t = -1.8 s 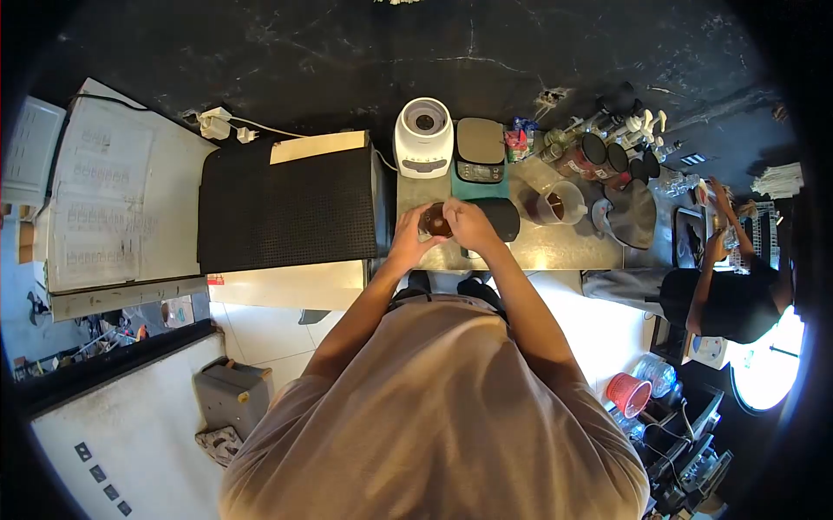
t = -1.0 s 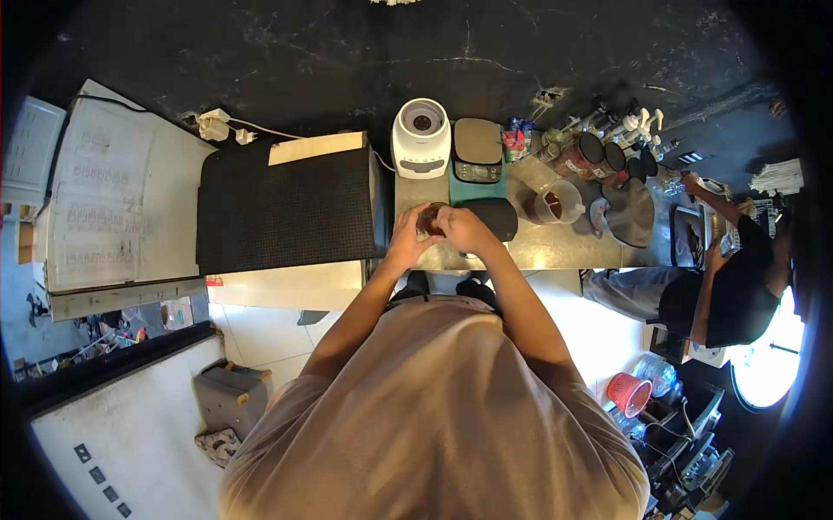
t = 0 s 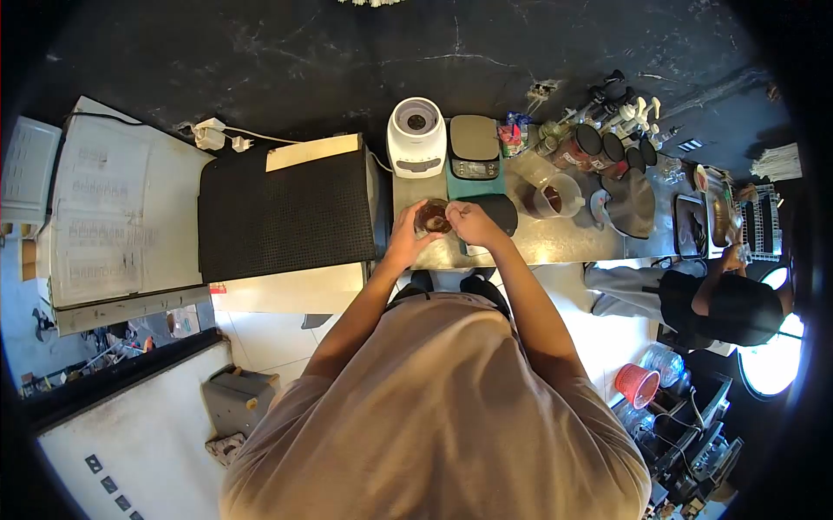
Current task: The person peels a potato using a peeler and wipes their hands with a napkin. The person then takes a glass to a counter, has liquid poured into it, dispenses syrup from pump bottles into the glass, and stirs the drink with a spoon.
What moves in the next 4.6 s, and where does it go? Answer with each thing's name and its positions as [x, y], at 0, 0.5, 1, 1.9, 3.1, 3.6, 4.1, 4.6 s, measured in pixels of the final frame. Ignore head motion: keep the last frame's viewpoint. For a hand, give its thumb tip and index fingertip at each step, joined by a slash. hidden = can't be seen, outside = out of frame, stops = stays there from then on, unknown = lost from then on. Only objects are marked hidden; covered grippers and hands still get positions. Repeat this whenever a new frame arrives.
metal spoon: [450, 217] [447, 212] [440, 217] [443, 218] [432, 216] [433, 216] [435, 215] [483, 232]
right hand: [450, 209]/[449, 219] [443, 213]/[444, 216] [439, 223]/[441, 223] [439, 220]/[444, 222] [431, 212]/[434, 216] [432, 211]/[436, 212] [429, 208]/[434, 211] [482, 230]/[481, 236]

